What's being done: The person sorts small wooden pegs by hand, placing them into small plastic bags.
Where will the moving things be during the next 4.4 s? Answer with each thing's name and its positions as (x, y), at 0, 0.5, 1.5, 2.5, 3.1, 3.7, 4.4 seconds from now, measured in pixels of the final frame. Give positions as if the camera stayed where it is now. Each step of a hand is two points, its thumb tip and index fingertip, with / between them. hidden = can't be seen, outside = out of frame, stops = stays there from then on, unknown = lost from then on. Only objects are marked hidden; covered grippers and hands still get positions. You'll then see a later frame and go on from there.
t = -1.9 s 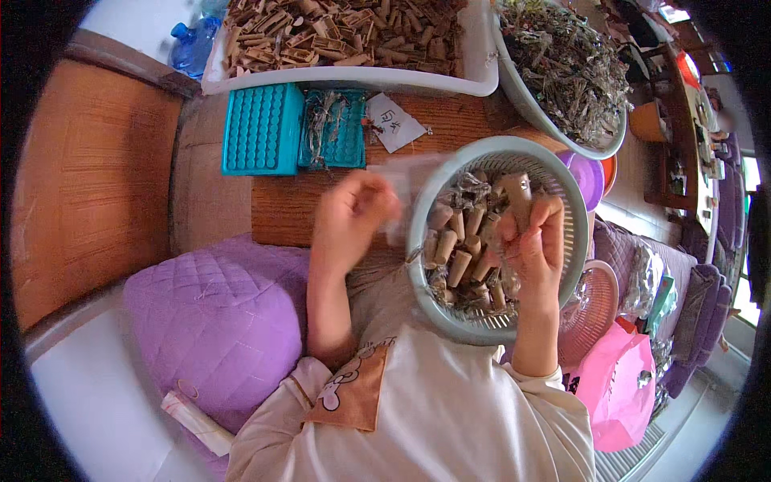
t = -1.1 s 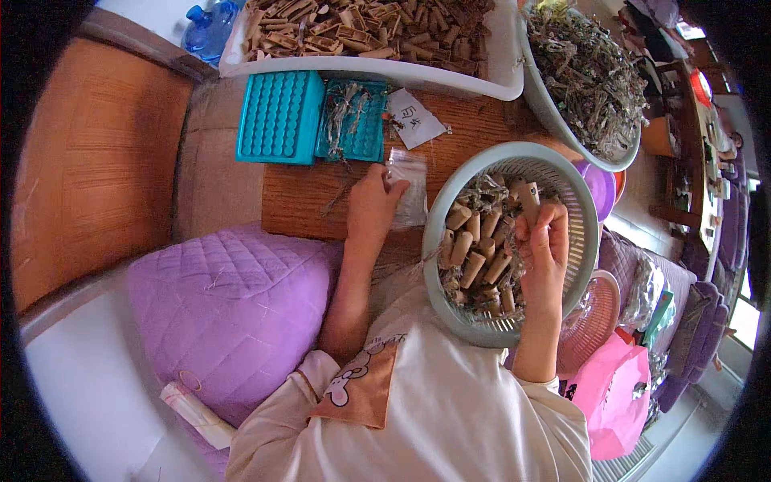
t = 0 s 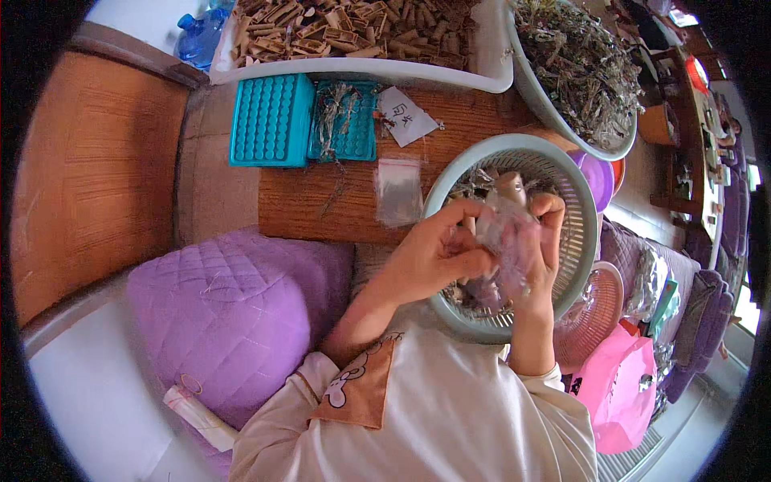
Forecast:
wooden peg with tassel: (513, 195) (494, 224) (500, 230) (473, 252) (491, 273) hidden hidden
small clear plastic bag: (504, 247) (480, 224) (467, 245) (466, 255) (493, 262) (488, 302) (456, 301)
left hand: (488, 259)/(488, 220) (458, 224)/(451, 203) (464, 267)/(460, 221) (476, 261)/(475, 219) (482, 263)/(466, 224) (483, 279)/(499, 273) (414, 238)/(421, 234)
right hand: (531, 222)/(534, 206) (508, 227)/(498, 203) (525, 233)/(527, 210) (464, 280)/(469, 229) (505, 254)/(499, 235) (488, 301)/(498, 280) (463, 322)/(464, 304)

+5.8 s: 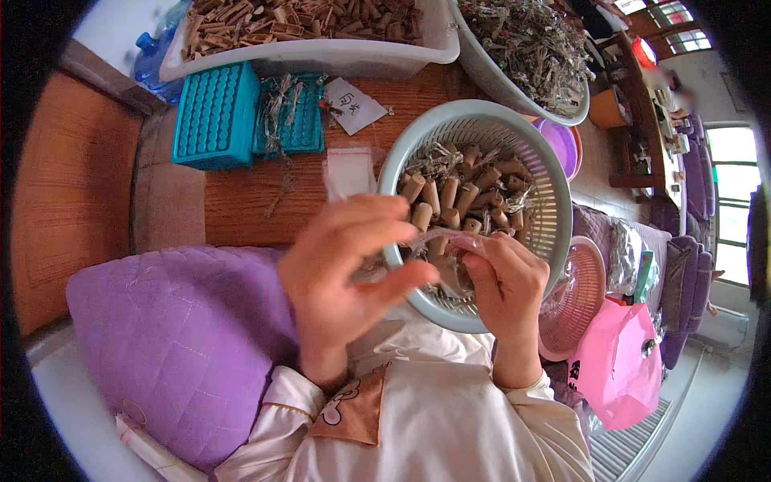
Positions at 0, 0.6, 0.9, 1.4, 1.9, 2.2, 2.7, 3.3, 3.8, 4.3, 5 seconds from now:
wooden peg with tassel: (451, 272) (439, 288) (436, 288) (451, 269) (468, 273) (459, 281) (485, 253) (457, 289) (442, 268) (489, 290) hidden
small clear plastic bag: (446, 258) (439, 276) (436, 278) (446, 264) (464, 256) (457, 269) (486, 249) (455, 283) (443, 263) (490, 297) (567, 276)
left hand: (416, 253)/(390, 227) (439, 270)/(422, 246) (427, 267)/(419, 248) (344, 235)/(335, 224) (458, 265)/(439, 245) (454, 260)/(444, 244) (277, 206)/(282, 197) (432, 264)/(413, 248) (408, 213)/(410, 221) (452, 290)/(444, 257) unknown
right hand: (460, 261)/(461, 239) (449, 271)/(441, 240) (444, 273)/(436, 242) (458, 267)/(452, 248) (472, 252)/(471, 233) (459, 260)/(461, 237) (492, 251)/(492, 234) (464, 286)/(450, 258) (473, 240)/(443, 219) (515, 245)/(498, 264) (586, 251)/(592, 234)

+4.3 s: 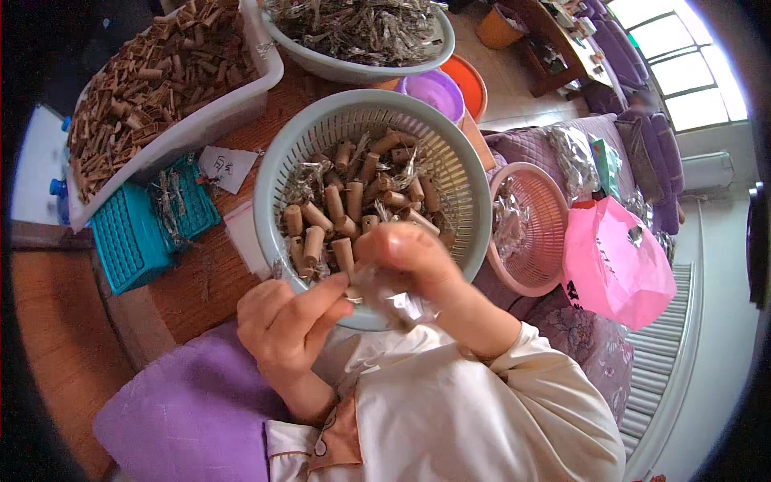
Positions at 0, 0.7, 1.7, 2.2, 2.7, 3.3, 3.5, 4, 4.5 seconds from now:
small clear plastic bag: (392, 295) (509, 213) hidden hidden hidden hidden hidden hidden hidden
wooden peg with tassel: hidden hidden (437, 141) (445, 143) (408, 152) (350, 203) (350, 216) (365, 218) (423, 171)
right hand: (392, 233)/(388, 258) (516, 179)/(515, 159) (454, 176)/(444, 138) (451, 161)/(466, 136) (407, 167)/(424, 145) (370, 213)/(350, 188) (373, 226)/(345, 196) (398, 228)/(368, 196) (430, 182)/(417, 162)

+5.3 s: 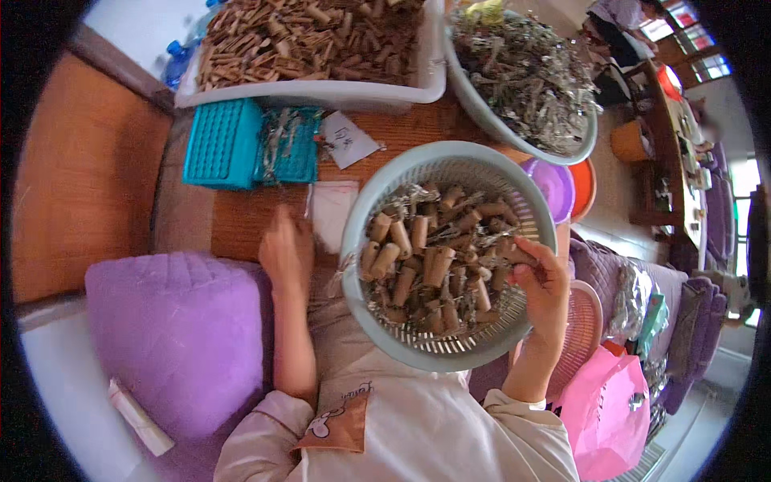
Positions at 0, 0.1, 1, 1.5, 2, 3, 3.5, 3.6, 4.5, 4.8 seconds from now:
wooden peg with tassel: (516, 251) (518, 252) (538, 239) (504, 226) (479, 240) (399, 285) (391, 280) (390, 283) (388, 299) (387, 292)
small clear plastic bag: (308, 207) (310, 208) (457, 229) (453, 228) (435, 247) (394, 281) (394, 267) (392, 269) (380, 288) (385, 283)
left hand: (301, 222)/(292, 215) (301, 219)/(292, 212) (427, 254)/(416, 222) (436, 262)/(425, 220) (439, 277)/(435, 231) (392, 284)/(390, 220) (388, 249)/(376, 213) (374, 249)/(364, 219) (252, 212)/(259, 212) (373, 276)/(366, 264)
right hand: (516, 265)/(517, 240) (516, 267)/(516, 241) (530, 262)/(554, 235) (508, 245)/(531, 224) (486, 254)/(497, 229) (394, 319)/(396, 274) (400, 273)/(403, 255) (401, 271)/(402, 255) (393, 306)/(371, 277) (396, 288)/(392, 247)

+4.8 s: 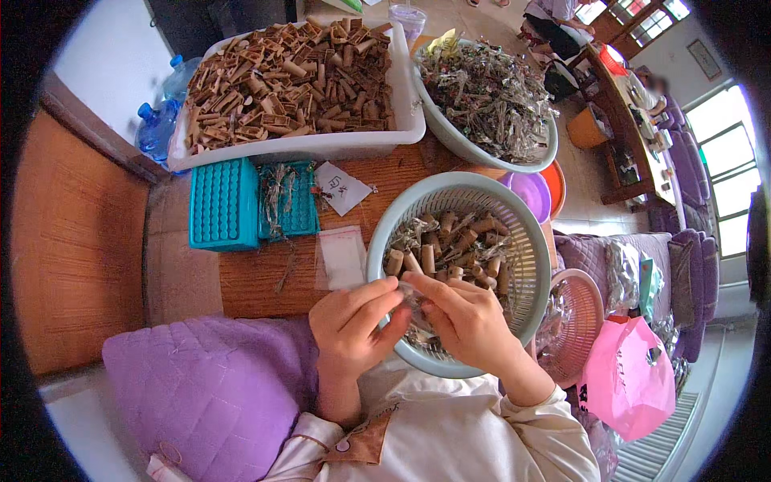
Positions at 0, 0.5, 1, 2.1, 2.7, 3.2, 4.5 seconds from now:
wooden peg with tassel: (419, 316) (409, 318) (400, 321) (417, 306) (456, 325) hidden hidden
small clear plastic bag: (416, 308) (405, 324) (395, 316) (422, 301) (456, 318) (558, 316) hidden
left hand: (403, 305)/(396, 295) (387, 290)/(388, 281) (260, 274)/(261, 273) (392, 263)/(397, 260) (437, 298)/(443, 296) (336, 255)/(310, 252) (439, 339)/(429, 296)
right hand: (425, 311)/(416, 276) (414, 316)/(399, 292) (413, 320)/(399, 301) (458, 277)/(427, 264) (468, 287)/(492, 301) (569, 305)/(580, 290) (510, 260)/(525, 212)

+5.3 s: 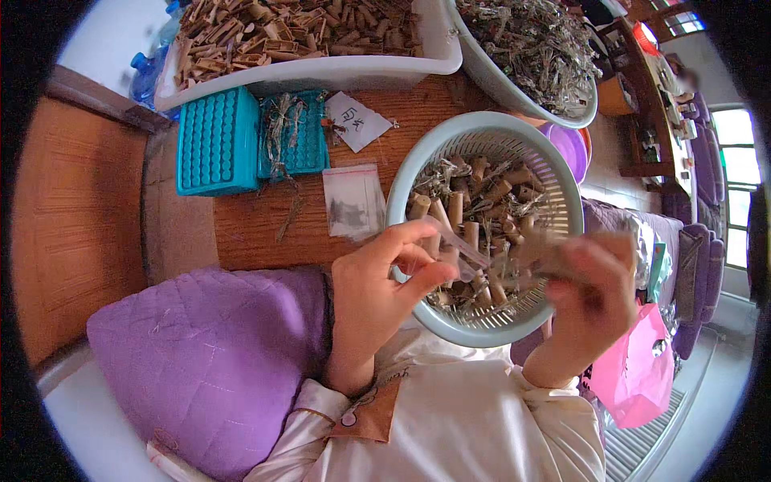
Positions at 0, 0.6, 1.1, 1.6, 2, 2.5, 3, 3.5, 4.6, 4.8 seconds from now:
wooden peg with tassel: (554, 257) (476, 263) (477, 268) (474, 267) (471, 266) (468, 265) (458, 296) (467, 294) hidden hidden
small clear plastic bag: (451, 249) (450, 261) (449, 270) (445, 253) (451, 256) (461, 244) (458, 286) (476, 285) (564, 279) (581, 287)
left hand: (455, 266)/(433, 231) (462, 286)/(450, 232) (471, 290)/(462, 240) (441, 249)/(435, 216) (454, 249)/(447, 222) (462, 248)/(425, 207) (453, 257)/(459, 239) (399, 257)/(406, 254) (383, 237)/(381, 245) (333, 188)/(318, 203)
right hand: (541, 273)/(570, 239) (495, 276)/(499, 244) (486, 275)/(494, 249) (454, 281)/(456, 250) (461, 262)/(456, 242) (484, 226)/(464, 218) (461, 272)/(454, 241) (498, 272)/(474, 250) (565, 258)/(580, 268) (598, 276)/(612, 259)

